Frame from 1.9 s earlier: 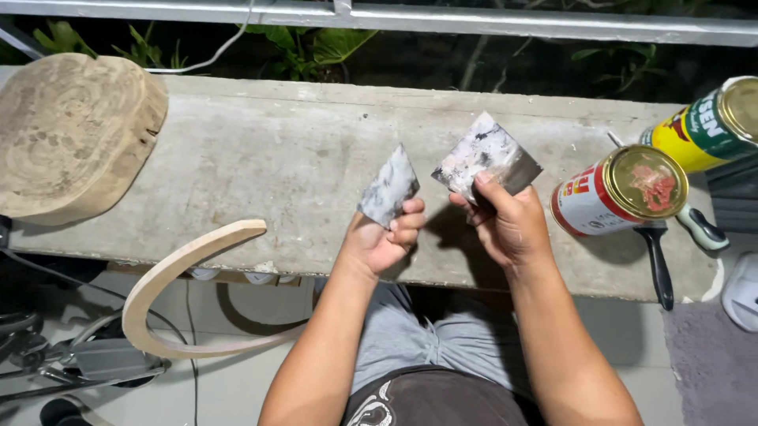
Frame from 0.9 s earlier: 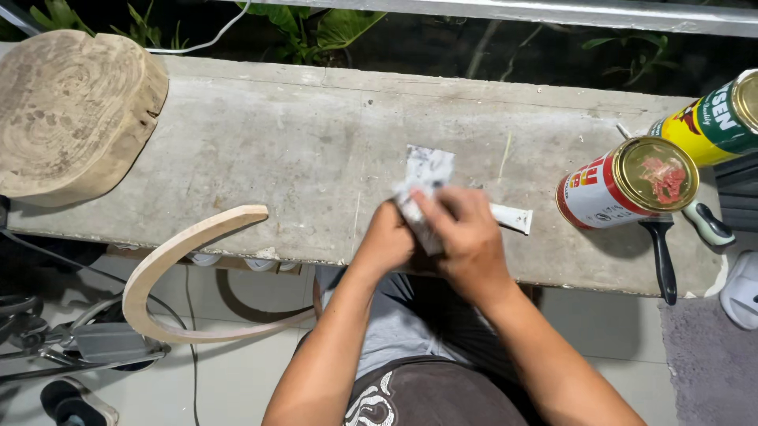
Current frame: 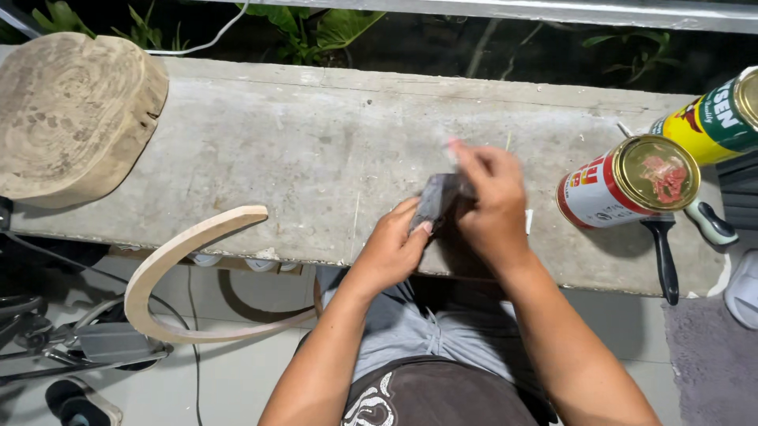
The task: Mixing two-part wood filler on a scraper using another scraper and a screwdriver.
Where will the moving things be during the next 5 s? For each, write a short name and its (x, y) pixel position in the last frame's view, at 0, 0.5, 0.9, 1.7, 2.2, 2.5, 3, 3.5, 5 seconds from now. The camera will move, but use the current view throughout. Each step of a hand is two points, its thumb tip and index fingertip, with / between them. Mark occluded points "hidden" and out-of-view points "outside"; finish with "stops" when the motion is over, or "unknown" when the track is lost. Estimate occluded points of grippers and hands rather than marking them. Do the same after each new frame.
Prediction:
putty-smeared metal scraper blade: (434, 201) (419, 198) (419, 196) (415, 179) (403, 176) (397, 173) (386, 170) (392, 175) (409, 205)
wider putty-smeared metal scraper blade: (461, 169) (438, 196) (478, 156) (405, 234) (421, 217) (415, 216) (410, 196) (410, 192) (413, 170)
left hand: (425, 222)/(441, 214) (419, 221)/(431, 212) (417, 221)/(423, 203) (356, 196)/(411, 176) (398, 202)/(416, 208) (397, 192)/(417, 213) (401, 195)/(412, 199) (402, 213)/(409, 217) (401, 213)/(412, 196)
right hand: (463, 172)/(450, 144) (452, 201)/(430, 179) (481, 175)/(473, 140) (413, 236)/(395, 212) (426, 217)/(414, 190) (416, 216)/(409, 188) (409, 204)/(403, 176) (406, 198)/(402, 170) (427, 220)/(424, 189)

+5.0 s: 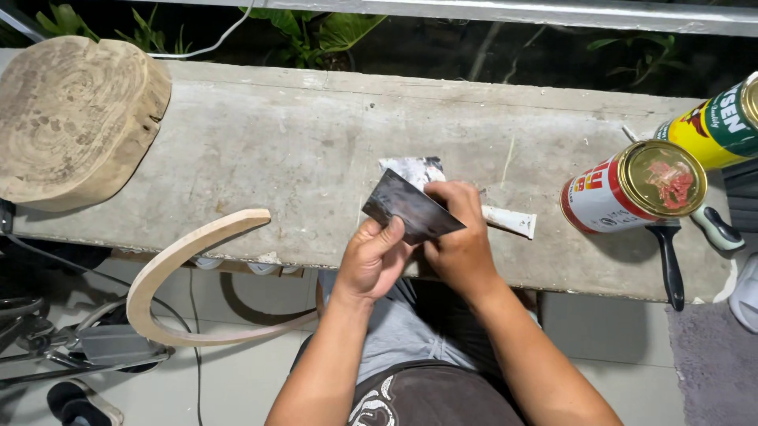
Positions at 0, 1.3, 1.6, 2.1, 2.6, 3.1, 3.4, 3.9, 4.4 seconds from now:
putty-smeared metal scraper blade: (410, 208) (413, 180) (421, 189) (412, 180) (401, 172) (399, 166) (404, 176) stops
wider putty-smeared metal scraper blade: (413, 173) (485, 187) (484, 183) (402, 222) (407, 205) (408, 200) (433, 168) (431, 168) (422, 183)
left hand: (401, 216)/(412, 199) (410, 197)/(397, 186) (424, 210)/(411, 194) (415, 206)/(415, 195) (396, 217)/(399, 223) (403, 197)/(406, 213) (413, 189)/(416, 207) (407, 197)/(411, 212) (408, 198)/(415, 208)
right hand: (427, 223)/(424, 192) (517, 177)/(510, 176) (488, 179)/(493, 175) (412, 235)/(389, 209) (407, 205)/(393, 179) (409, 203)/(392, 180) (440, 175)/(425, 144) (431, 174)/(422, 142) (425, 186)/(409, 162)

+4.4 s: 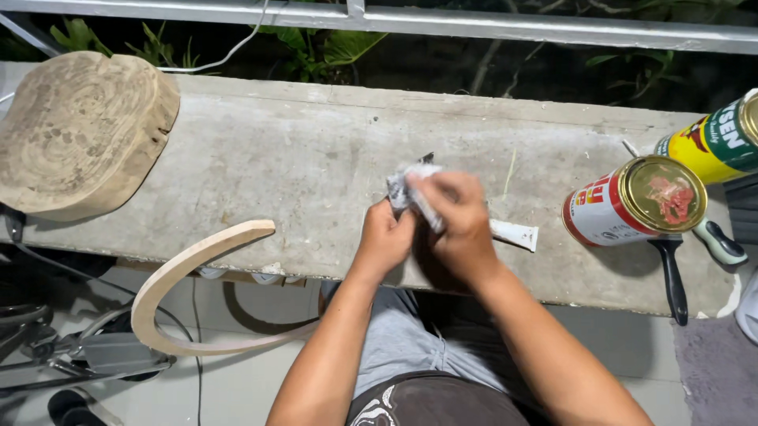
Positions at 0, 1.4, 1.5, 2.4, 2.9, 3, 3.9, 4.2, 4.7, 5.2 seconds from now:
putty-smeared metal scraper blade: (402, 189) (405, 180) (405, 195) (385, 189) (397, 195) (387, 194) (374, 181) (357, 183) (364, 178) (383, 192)
wider putty-smeared metal scraper blade: (424, 199) (409, 221) (428, 191) (409, 209) (441, 179) (427, 193) (493, 186) (487, 194) (499, 195) (461, 197)
left hand: (410, 212)/(417, 222) (409, 213)/(415, 218) (408, 215)/(410, 226) (389, 213)/(394, 222) (408, 212)/(413, 220) (395, 208)/(398, 216) (376, 196)/(399, 181) (360, 203)/(391, 188) (373, 202)/(355, 165) (385, 204)/(373, 191)
right hand: (426, 202)/(411, 179) (407, 222)/(397, 203) (436, 197)/(419, 169) (419, 214)/(393, 188) (432, 179)/(426, 149) (426, 199)/(418, 169) (498, 191)/(497, 167) (488, 200)/(489, 176) (500, 199)/(507, 180) (462, 211)/(457, 183)

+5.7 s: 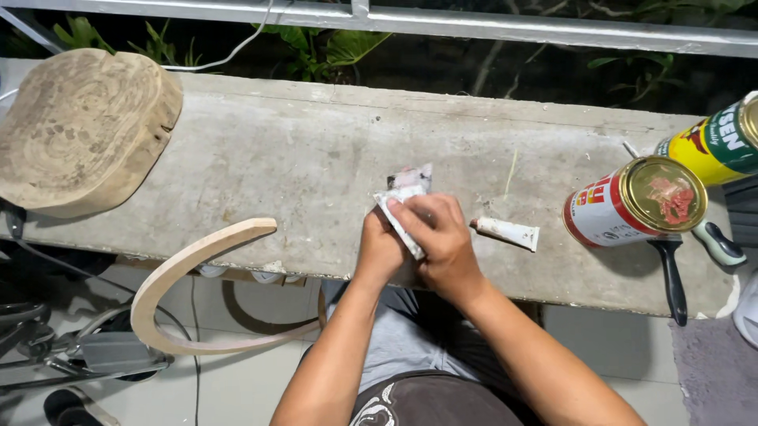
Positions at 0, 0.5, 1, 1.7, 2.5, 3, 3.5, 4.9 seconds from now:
putty-smeared metal scraper blade: (409, 183) (404, 175) (393, 182) (394, 182) (392, 184) (387, 188) (385, 192) (391, 179)
wider putty-smeared metal scraper blade: (400, 219) (408, 207) (416, 194) (405, 203) (415, 186) (411, 188) (414, 182) (451, 213)
left hand: (417, 214)/(426, 189) (411, 200)/(414, 192) (412, 197)/(409, 182) (424, 192)/(413, 166) (418, 189)/(408, 158) (407, 196)/(390, 157) (400, 196)/(384, 159) (394, 188)/(394, 171)
right hand: (399, 231)/(390, 205) (412, 217)/(400, 192) (423, 202)/(406, 177) (409, 208)/(393, 191) (411, 191)/(405, 171) (402, 199)/(402, 174) (416, 179)/(402, 165) (449, 211)/(458, 185)

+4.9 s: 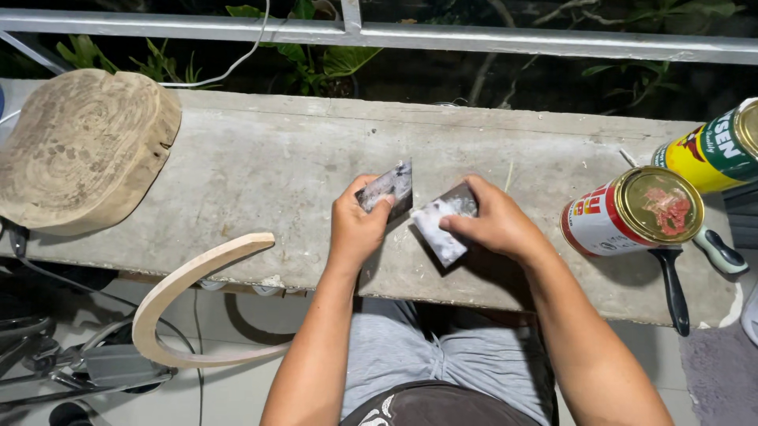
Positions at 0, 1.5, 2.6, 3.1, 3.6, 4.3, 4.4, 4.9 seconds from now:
putty-smeared metal scraper blade: (386, 192) (397, 187) (405, 164) (390, 153) (379, 154) (392, 171) (379, 163) (379, 177)
wider putty-smeared metal scraper blade: (447, 224) (492, 91) (483, 171) (521, 82) (482, 159) (444, 176) (486, 151) (491, 156)
left hand: (389, 200)/(388, 184) (402, 190)/(412, 199) (387, 164)/(401, 168) (375, 170)/(387, 183) (369, 160)/(375, 173) (384, 178)/(393, 186) (377, 171)/(378, 181) (378, 173)/(370, 161)
right hand: (445, 223)/(453, 195) (493, 99)/(490, 105) (489, 169)/(492, 172) (533, 90)/(537, 100) (487, 159)/(494, 162) (444, 171)/(456, 176) (495, 142)/(502, 153) (498, 151)/(506, 156)

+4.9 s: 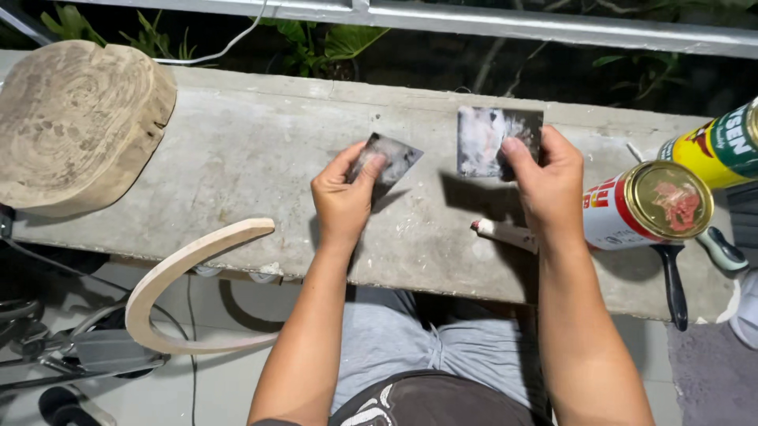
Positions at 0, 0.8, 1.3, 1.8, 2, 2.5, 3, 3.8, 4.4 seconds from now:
putty-smeared metal scraper blade: (385, 163) (398, 176) (395, 181) (402, 194) (412, 188) (409, 182) (399, 178) (403, 185) (399, 185)
wider putty-smeared metal scraper blade: (500, 144) (411, 215) (409, 217) (517, 165) (491, 179) (511, 167) (503, 184) (480, 196) (466, 200)
left hand: (384, 159)/(376, 147) (414, 194)/(422, 212) (402, 187)/(411, 201) (388, 186)/(381, 185) (403, 193)/(400, 191) (395, 188)/(395, 197) (394, 189)/(394, 202) (400, 204)/(400, 214) (397, 202)/(397, 215)
right hand: (508, 140)/(515, 145) (427, 249)/(404, 214) (421, 254)/(404, 216) (528, 153)/(538, 142) (495, 162)/(503, 146) (526, 143)/(532, 137) (510, 179)/(523, 162) (479, 181)/(483, 151) (464, 190)/(465, 161)

